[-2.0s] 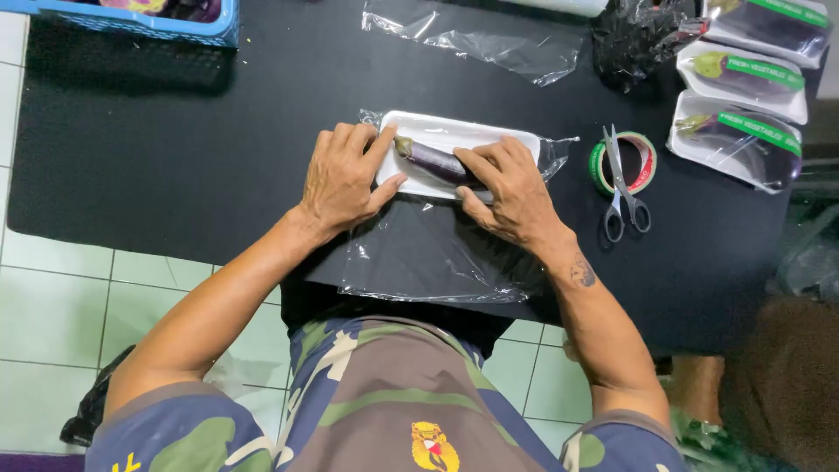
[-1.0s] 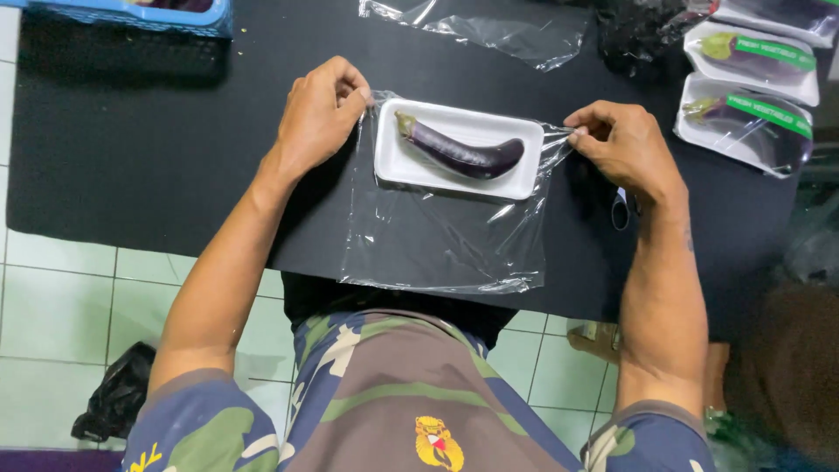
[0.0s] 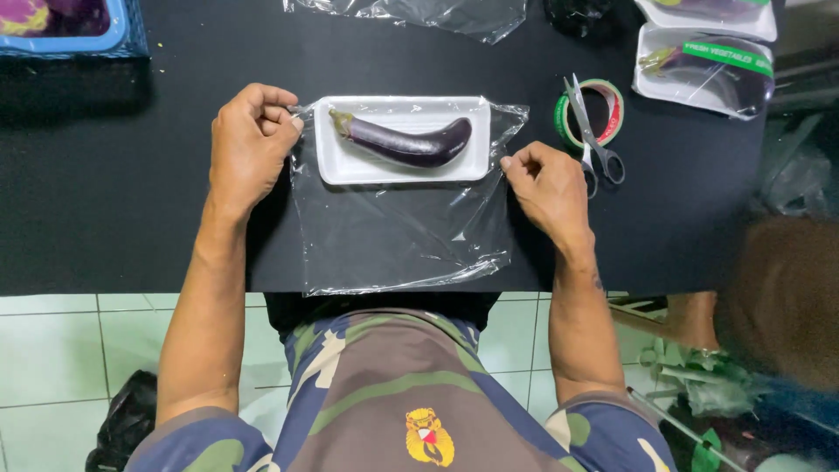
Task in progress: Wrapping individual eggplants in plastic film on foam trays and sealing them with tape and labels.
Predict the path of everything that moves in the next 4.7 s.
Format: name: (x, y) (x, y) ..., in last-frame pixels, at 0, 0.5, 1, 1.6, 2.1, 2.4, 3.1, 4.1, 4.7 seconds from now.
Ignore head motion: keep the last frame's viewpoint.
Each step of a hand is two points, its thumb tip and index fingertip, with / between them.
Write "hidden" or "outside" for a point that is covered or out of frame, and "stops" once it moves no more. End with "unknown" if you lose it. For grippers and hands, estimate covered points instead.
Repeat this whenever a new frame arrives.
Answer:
clear plastic film sheet: (404, 197) (406, 197) (405, 199) (405, 198) (408, 196) (405, 198) (386, 198) (403, 190) (403, 193)
left hand: (292, 121)/(296, 107) (286, 127)/(288, 107) (291, 117)/(297, 116) (294, 119)/(286, 105) (285, 113)/(301, 90) (299, 112)/(299, 85) (305, 170)/(254, 125) (301, 82)/(308, 83) (292, 86)/(302, 110)
right hand: (507, 160)/(516, 180) (530, 176)/(527, 187) (485, 144)/(488, 155) (532, 142)/(527, 146) (524, 105)/(520, 105) (518, 116)/(498, 101) (296, 67)/(309, 79) (490, 97)/(488, 98) (505, 108)/(490, 111)

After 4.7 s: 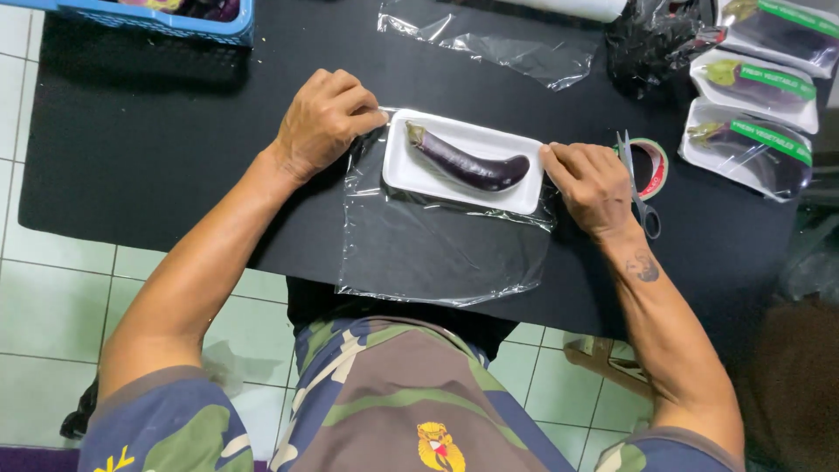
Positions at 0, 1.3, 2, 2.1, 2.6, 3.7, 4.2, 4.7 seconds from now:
white foam tray with eggplant: (464, 161) (464, 161) (464, 161) (464, 161) (464, 161) (464, 161) (466, 163) (481, 132)
clear plastic film sheet: (448, 210) (449, 212) (455, 206) (457, 201) (469, 146) (468, 149) (468, 149) (483, 128)
left hand: (371, 96)/(376, 119) (353, 287)/(356, 279) (351, 272)/(348, 275) (353, 241)/(354, 246) (376, 60)/(382, 69) (491, 98)/(475, 105) (436, 113)/(403, 104) (453, 87)/(420, 91)
right hand: (559, 150)/(545, 150) (526, 295)/(527, 285) (514, 296)/(515, 295) (547, 268)/(540, 269) (556, 103)/(559, 116) (496, 112)/(501, 91) (497, 115)/(512, 129) (537, 115)/(550, 117)

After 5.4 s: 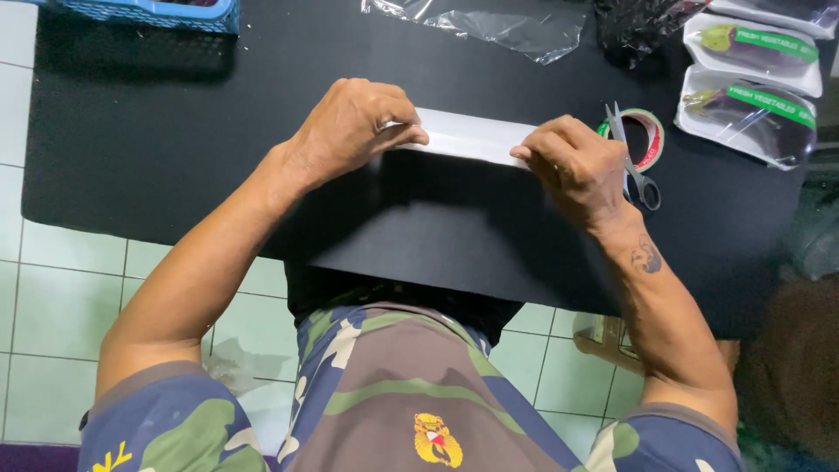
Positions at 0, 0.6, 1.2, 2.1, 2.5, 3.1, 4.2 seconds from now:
white foam tray with eggplant: (469, 138) (468, 140) (463, 142) (477, 140) (501, 130) (457, 158) (470, 163)
clear plastic film sheet: (469, 138) (468, 141) (463, 143) (474, 141) (503, 131) (456, 159) (470, 148)
left hand: (428, 138)/(410, 136) (424, 130)/(403, 140) (414, 126)/(370, 136) (480, 169)/(495, 131) (458, 117)/(476, 128) (456, 110)/(474, 111) (446, 115)/(486, 154)
right hand: (516, 146)/(530, 144) (505, 145)/(523, 152) (499, 151)/(520, 156) (571, 105)/(583, 113) (559, 133)/(526, 143) (564, 72)/(573, 49) (526, 46)/(530, 36)

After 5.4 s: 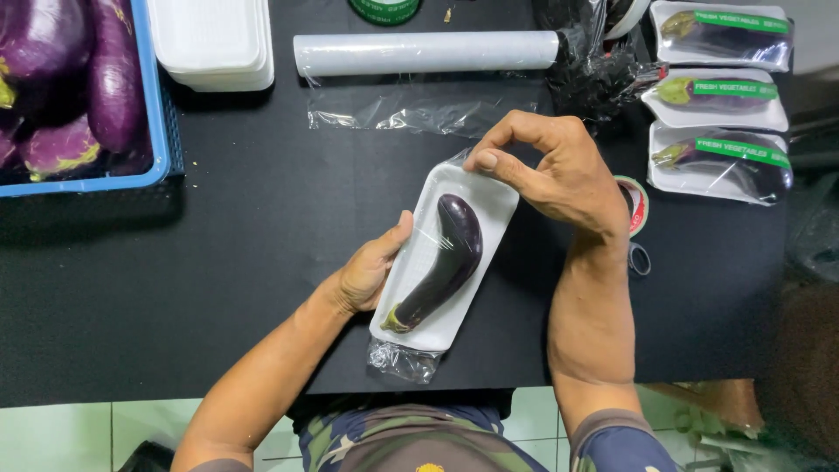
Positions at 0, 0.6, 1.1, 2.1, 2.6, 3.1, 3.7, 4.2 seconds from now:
white foam tray with eggplant: (444, 260) (439, 264) (445, 275) (423, 264) (419, 246) (409, 225) (441, 277) (440, 283)
clear plastic film sheet: (443, 262) (438, 267) (443, 275) (421, 269) (418, 253) (413, 231) (456, 261) (444, 270)
left hand: (416, 209)/(462, 237) (428, 203)/(464, 249) (448, 310)/(464, 235) (445, 280)/(432, 183) (440, 248)/(425, 205) (326, 199)/(373, 156) (405, 215)/(460, 257) (403, 241)/(478, 269)
right hand: (473, 153)/(474, 161) (462, 155)/(467, 165) (466, 150)/(471, 169) (507, 149)/(437, 148) (499, 169)/(433, 218) (461, 204)/(442, 203) (310, 276)/(312, 283) (506, 169)/(496, 161)

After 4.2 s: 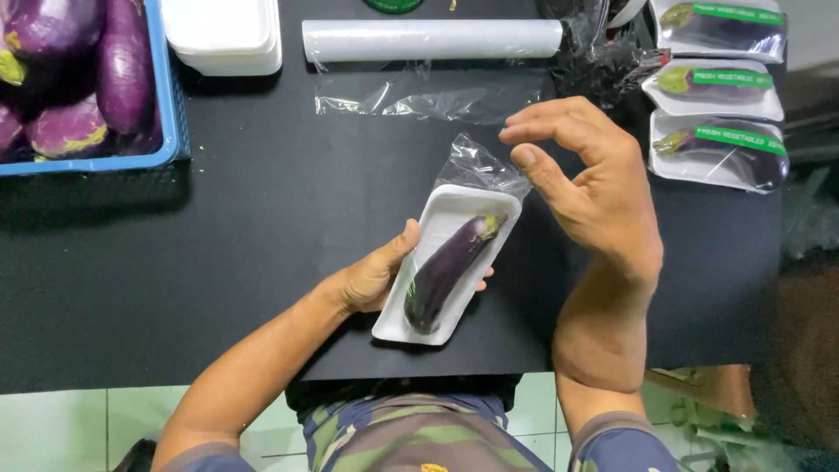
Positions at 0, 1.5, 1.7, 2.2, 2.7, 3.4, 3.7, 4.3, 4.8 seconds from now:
white foam tray with eggplant: (447, 265) (447, 267) (449, 271) (466, 262) (454, 262) (462, 245) (451, 224) (437, 235) (437, 235)
clear plastic film sheet: (451, 252) (451, 254) (453, 259) (466, 262) (454, 262) (462, 245) (451, 224) (437, 235) (437, 235)
left hand: (411, 222)/(484, 252) (499, 234)/(441, 137) (497, 258)/(463, 153) (512, 262)/(486, 198) (504, 257)/(457, 208) (386, 193)/(438, 205) (430, 250)/(403, 170) (576, 140)/(578, 94) (640, 67)/(606, 75)
right hand: (516, 145)/(506, 139) (463, 141)/(468, 159) (457, 153)/(463, 167) (457, 204)/(450, 210) (555, 191)/(479, 171) (456, 313)/(442, 225) (417, 268)/(443, 190) (675, 18)/(646, 35) (651, 67)/(647, 85)

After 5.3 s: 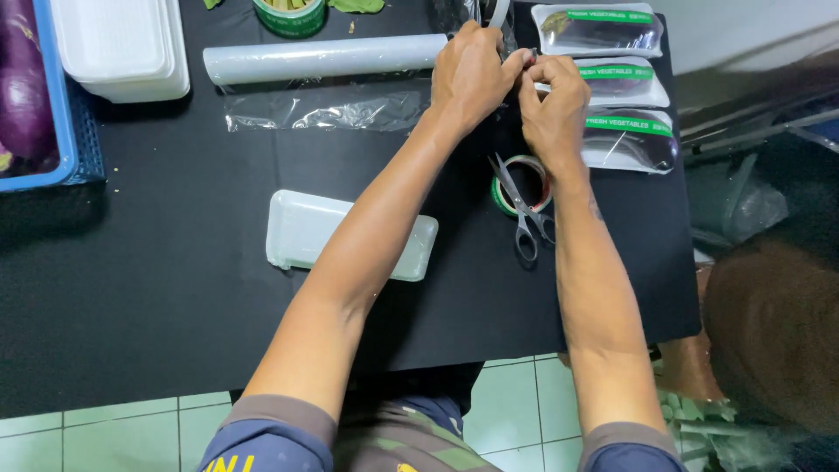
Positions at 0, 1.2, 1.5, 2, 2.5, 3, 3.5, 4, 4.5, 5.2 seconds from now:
white foam tray with eggplant: (351, 236) (385, 247) (392, 253) (413, 257) (368, 230) (346, 238) (346, 238) (346, 238) (351, 238) (364, 224)
clear plastic film sheet: (351, 236) (385, 247) (392, 253) (413, 257) (368, 230) (346, 238) (346, 238) (346, 238) (351, 238) (364, 224)
left hand: (525, 51)/(495, 59) (304, 268)/(289, 204) (344, 280)/(326, 161) (360, 285)/(361, 193) (331, 273)/(321, 185) (455, 122)/(450, 77) (523, 49)/(500, 69) (525, 54)/(494, 59) (297, 291)/(286, 174) (295, 257)/(281, 187)
right hand: (528, 74)/(524, 87) (339, 194)/(354, 198) (342, 196)/(365, 206) (361, 214)/(419, 224) (359, 276)/(346, 203) (527, 32)/(509, 47) (523, 77)/(524, 98) (527, 86)/(530, 106) (377, 263)/(385, 270) (287, 235)/(308, 239)

